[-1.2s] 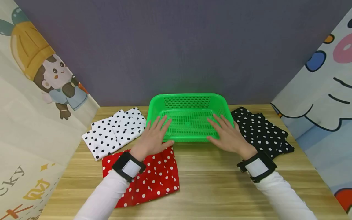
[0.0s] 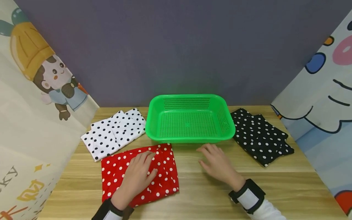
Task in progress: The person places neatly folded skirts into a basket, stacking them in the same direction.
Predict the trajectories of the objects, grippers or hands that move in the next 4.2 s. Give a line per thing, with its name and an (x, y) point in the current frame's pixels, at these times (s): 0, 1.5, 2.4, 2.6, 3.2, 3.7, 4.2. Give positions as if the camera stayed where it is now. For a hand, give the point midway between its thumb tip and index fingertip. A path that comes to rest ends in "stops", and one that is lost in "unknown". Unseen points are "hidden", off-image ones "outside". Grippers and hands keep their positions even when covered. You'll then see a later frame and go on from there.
red polka-dot skirt: (142, 175) (141, 176) (150, 177) (155, 176) (166, 175) (177, 174) (184, 173)
left hand: (156, 164) (117, 188) (126, 185) (132, 183) (143, 180) (154, 178) (163, 175)
right hand: (200, 157) (167, 176) (177, 176) (182, 176) (194, 177) (205, 176) (212, 175)

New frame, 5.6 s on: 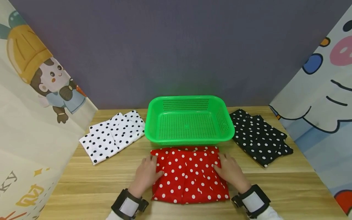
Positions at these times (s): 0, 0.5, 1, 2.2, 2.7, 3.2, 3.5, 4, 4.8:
red polka-dot skirt: (187, 175) (187, 175) (187, 175) (190, 177) (192, 171) (191, 159) (190, 151) (190, 141) (190, 126)
left hand: (160, 167) (160, 167) (162, 167) (164, 172) (163, 169) (162, 157) (162, 148) (163, 136) (163, 120)
right hand: (219, 161) (218, 163) (216, 163) (220, 166) (223, 162) (223, 149) (221, 142) (220, 130) (217, 115)

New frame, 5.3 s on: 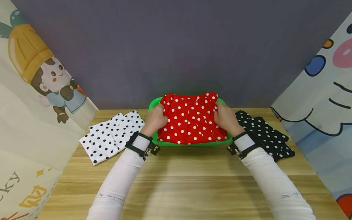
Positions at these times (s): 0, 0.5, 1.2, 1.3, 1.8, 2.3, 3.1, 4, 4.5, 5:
red polka-dot skirt: (191, 119) (190, 115) (190, 120) (189, 121) (190, 123) (189, 126) stops
left hand: (165, 114) (166, 110) (168, 115) (168, 115) (170, 116) (170, 120) (171, 123) (168, 135) (166, 145) (168, 156)
right hand: (218, 108) (216, 104) (213, 110) (213, 111) (211, 114) (207, 120) (207, 119) (214, 133) (223, 148) (239, 148)

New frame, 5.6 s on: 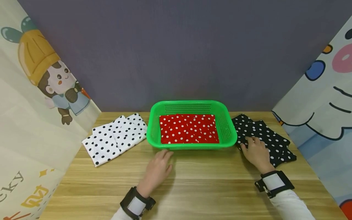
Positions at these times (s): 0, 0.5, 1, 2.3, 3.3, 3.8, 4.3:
black polka-dot skirt: (263, 141) (263, 142) (265, 144) (266, 169) (251, 181) (238, 182) (227, 182)
left hand: (173, 159) (180, 164) (185, 168) (197, 176) (223, 189) (220, 194) (209, 194)
right hand: (248, 142) (252, 139) (253, 145) (266, 176) (251, 190) (238, 191) (228, 191)

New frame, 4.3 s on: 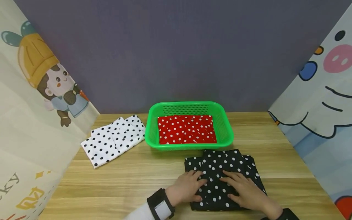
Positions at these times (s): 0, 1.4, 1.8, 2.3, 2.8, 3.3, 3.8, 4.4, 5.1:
black polka-dot skirt: (224, 181) (196, 181) (189, 181) stops
left hand: (207, 193) (176, 193) (169, 192) (167, 192) (166, 178) (161, 174) (159, 177) (160, 178) (161, 180)
right hand: (226, 189) (219, 184) (212, 184) (210, 183) (213, 174) (216, 168) (218, 170) stops

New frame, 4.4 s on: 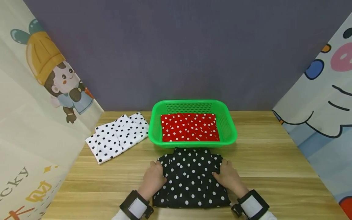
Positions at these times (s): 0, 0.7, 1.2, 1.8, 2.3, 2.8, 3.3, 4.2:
black polka-dot skirt: (191, 178) (191, 179) (192, 182) (195, 174) (195, 161) (194, 146) (193, 131) (192, 117)
left hand: (163, 175) (164, 177) (164, 178) (164, 173) (164, 160) (165, 145) (165, 129) (167, 112)
right hand: (221, 170) (219, 169) (222, 172) (227, 166) (228, 152) (227, 138) (223, 122) (219, 106)

